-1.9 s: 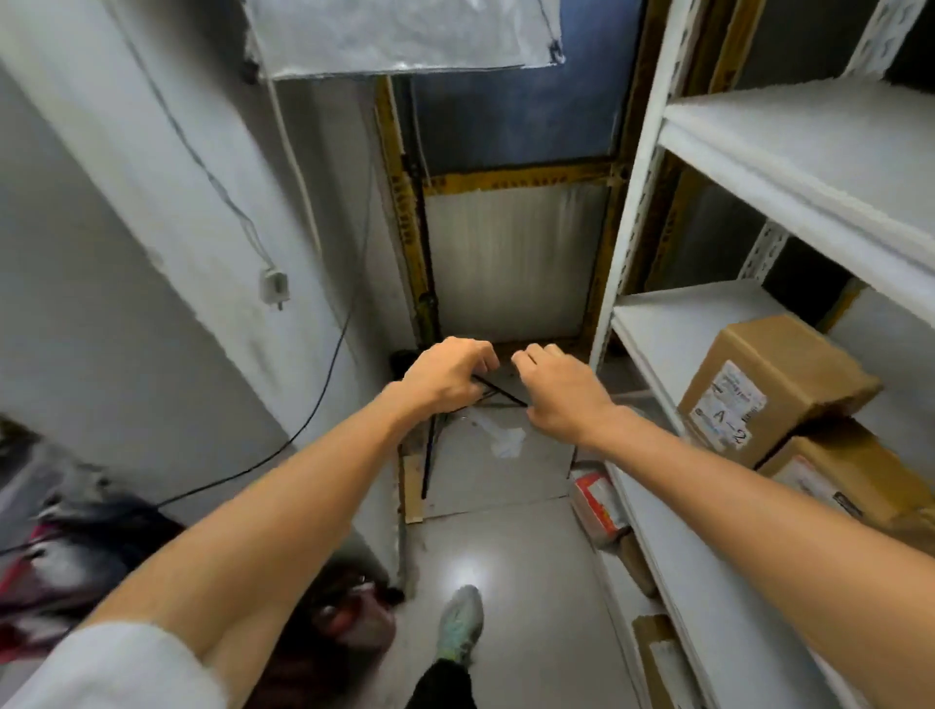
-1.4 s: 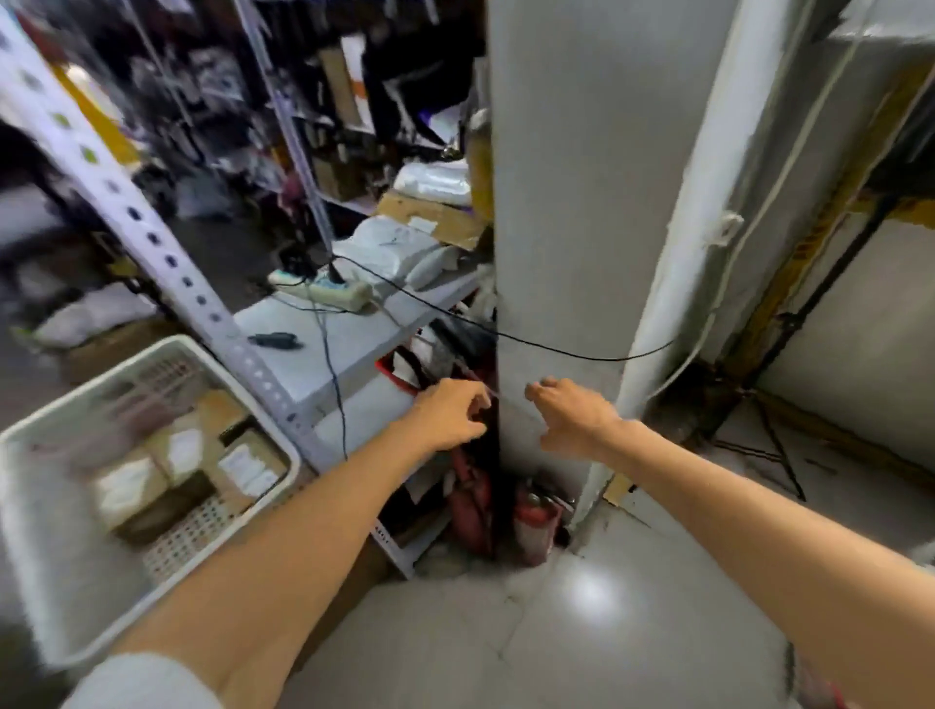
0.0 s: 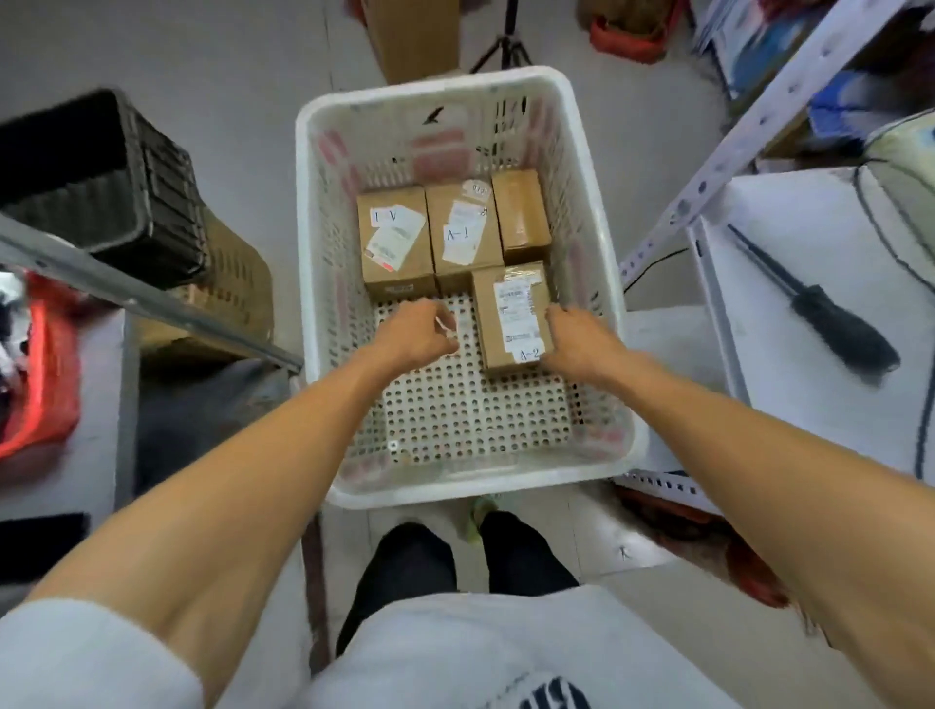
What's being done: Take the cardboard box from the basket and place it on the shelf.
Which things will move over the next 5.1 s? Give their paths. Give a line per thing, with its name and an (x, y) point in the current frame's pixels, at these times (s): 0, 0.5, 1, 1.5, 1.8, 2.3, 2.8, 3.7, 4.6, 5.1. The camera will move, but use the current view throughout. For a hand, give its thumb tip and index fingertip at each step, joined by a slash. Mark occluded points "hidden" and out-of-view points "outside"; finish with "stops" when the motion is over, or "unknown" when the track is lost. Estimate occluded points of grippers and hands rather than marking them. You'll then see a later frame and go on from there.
cardboard box with A-2 label: (514, 317) (512, 313) (466, 353) (462, 339) (443, 311) (352, 382) outside hidden hidden hidden
left hand: (459, 343)/(453, 325) (481, 339)/(468, 322) (457, 370)/(425, 335) (455, 363)/(415, 309) (418, 348)/(376, 248) (326, 453)/(195, 240) outside unknown
right hand: (541, 353)/(548, 319) (529, 329)/(548, 300) (483, 378)/(503, 345) (466, 372)/(503, 308) (447, 358)/(521, 262) (367, 474)/(518, 293) outside unknown

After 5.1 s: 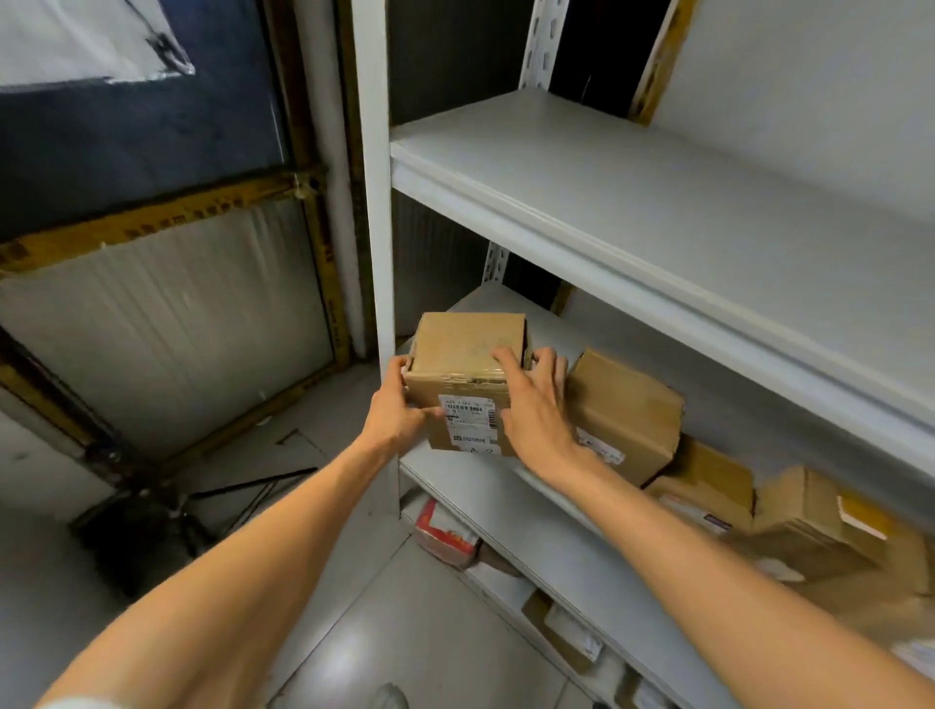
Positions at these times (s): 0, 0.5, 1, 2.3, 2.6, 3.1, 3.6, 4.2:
cardboard box with A-2 label: (467, 380) (504, 365) (524, 353) hidden hidden hidden hidden hidden
left hand: (442, 408)/(422, 362) (474, 398)/(470, 339) (409, 392)/(400, 340) unknown
right hand: (508, 408)/(494, 346) (529, 397)/(530, 347) (445, 386)/(437, 345) unknown

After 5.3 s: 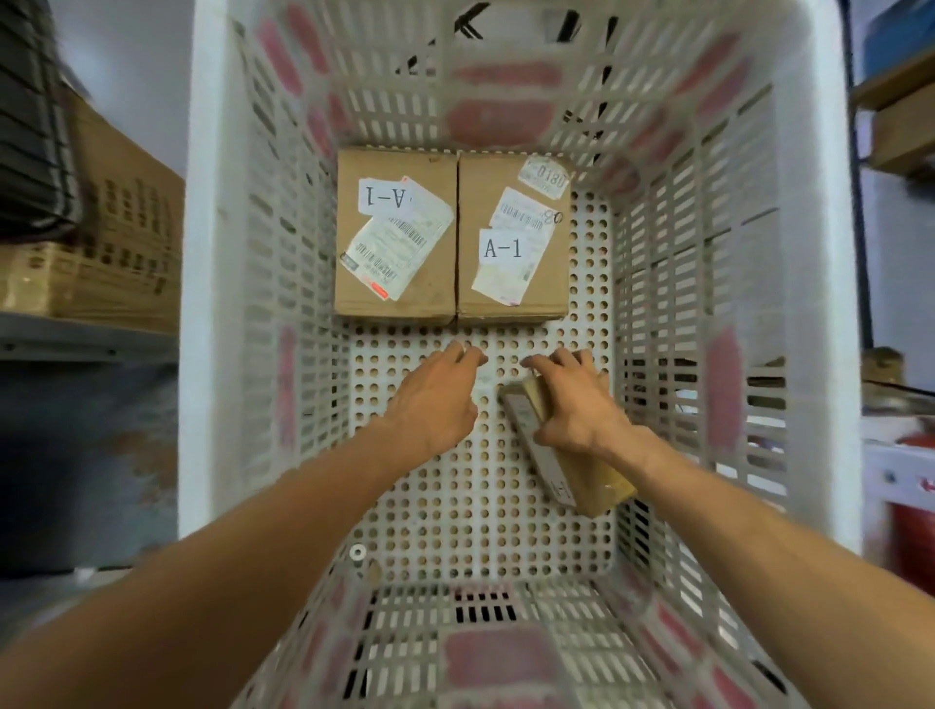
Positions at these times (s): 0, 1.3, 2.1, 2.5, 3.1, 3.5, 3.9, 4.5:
left hand: (470, 392)/(481, 348) (530, 514)/(479, 316) unknown
right hand: (532, 429)/(525, 362) (583, 507)/(625, 370) unknown

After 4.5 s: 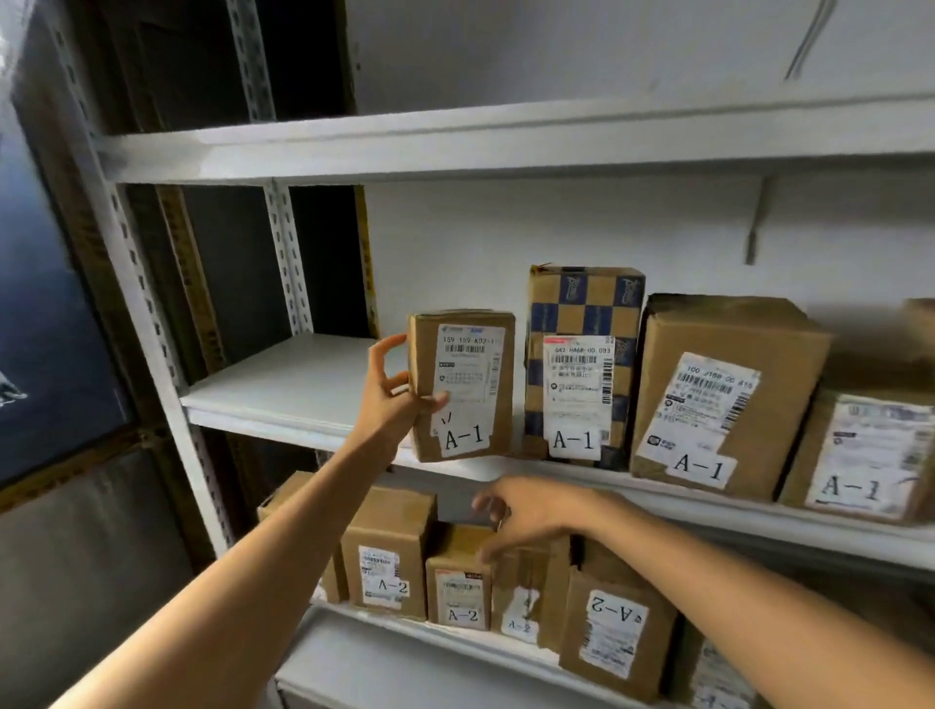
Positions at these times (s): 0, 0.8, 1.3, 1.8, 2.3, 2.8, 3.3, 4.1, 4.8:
slim cardboard box with A-1 label: (462, 384) (467, 379) (481, 386) stops
left hand: (443, 400)/(412, 343) (446, 414)/(426, 354) (168, 689)/(145, 655) unknown
right hand: (475, 552)/(468, 501) (413, 534)/(418, 486) (259, 668)/(235, 602) unknown

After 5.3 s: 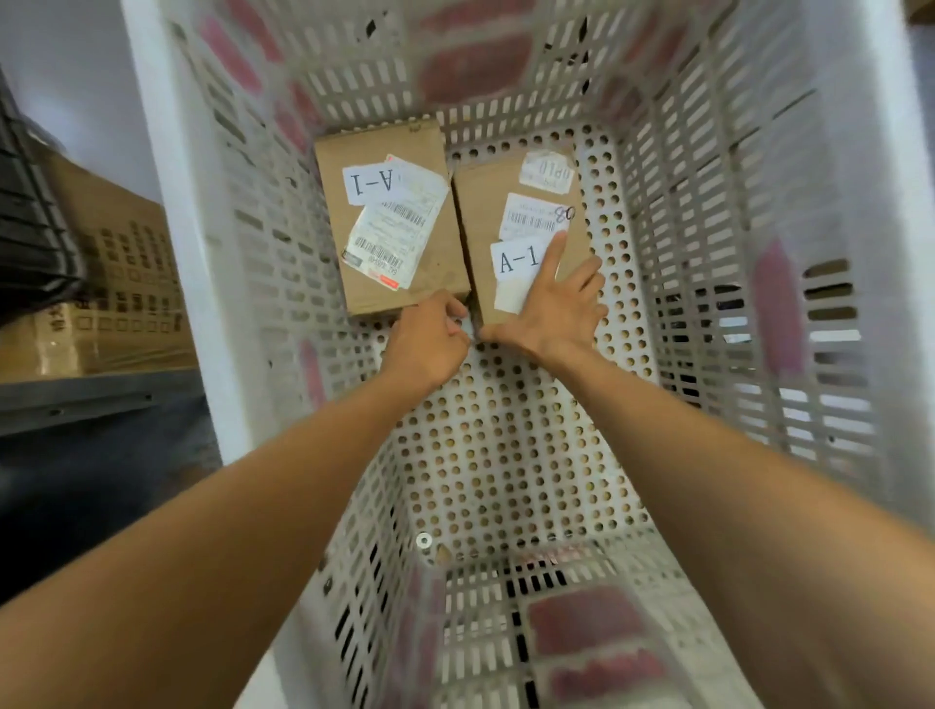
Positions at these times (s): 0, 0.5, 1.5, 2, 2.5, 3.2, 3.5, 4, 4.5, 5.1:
A-1 cardboard box marked 80: (523, 238) (532, 365) outside hidden hidden hidden hidden hidden hidden hidden
left hand: (453, 322)/(464, 308) (518, 396)/(468, 333) unknown
right hand: (473, 334)/(565, 235) (540, 401)/(604, 346) unknown

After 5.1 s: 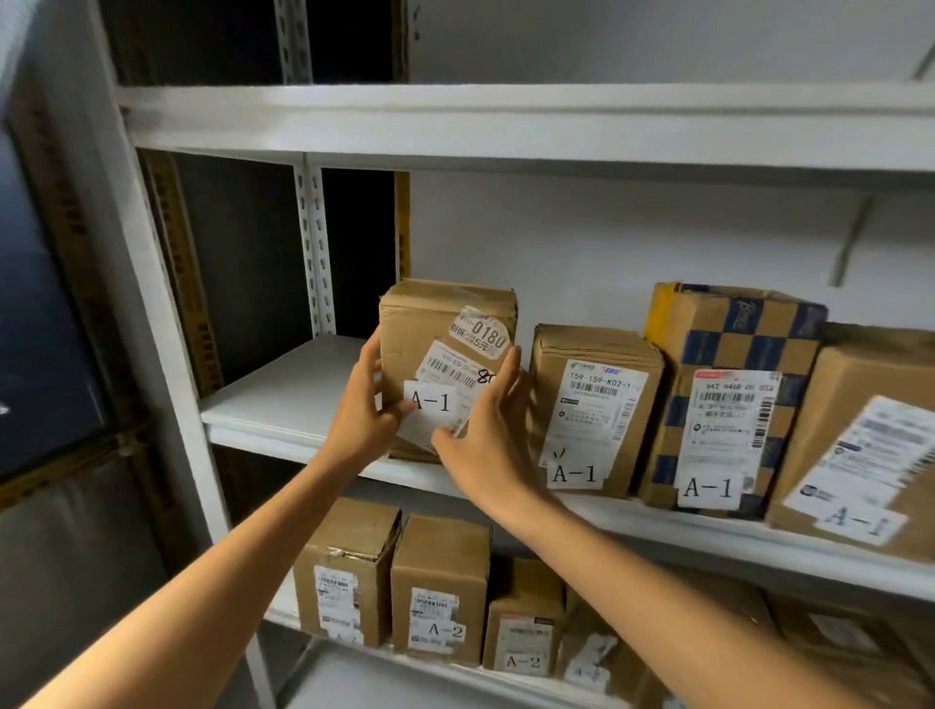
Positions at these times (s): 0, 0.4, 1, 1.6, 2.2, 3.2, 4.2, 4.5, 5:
left hand: (409, 402)/(393, 331) (382, 432)/(384, 359) outside unknown
right hand: (436, 426)/(512, 340) (401, 476)/(408, 415) outside unknown

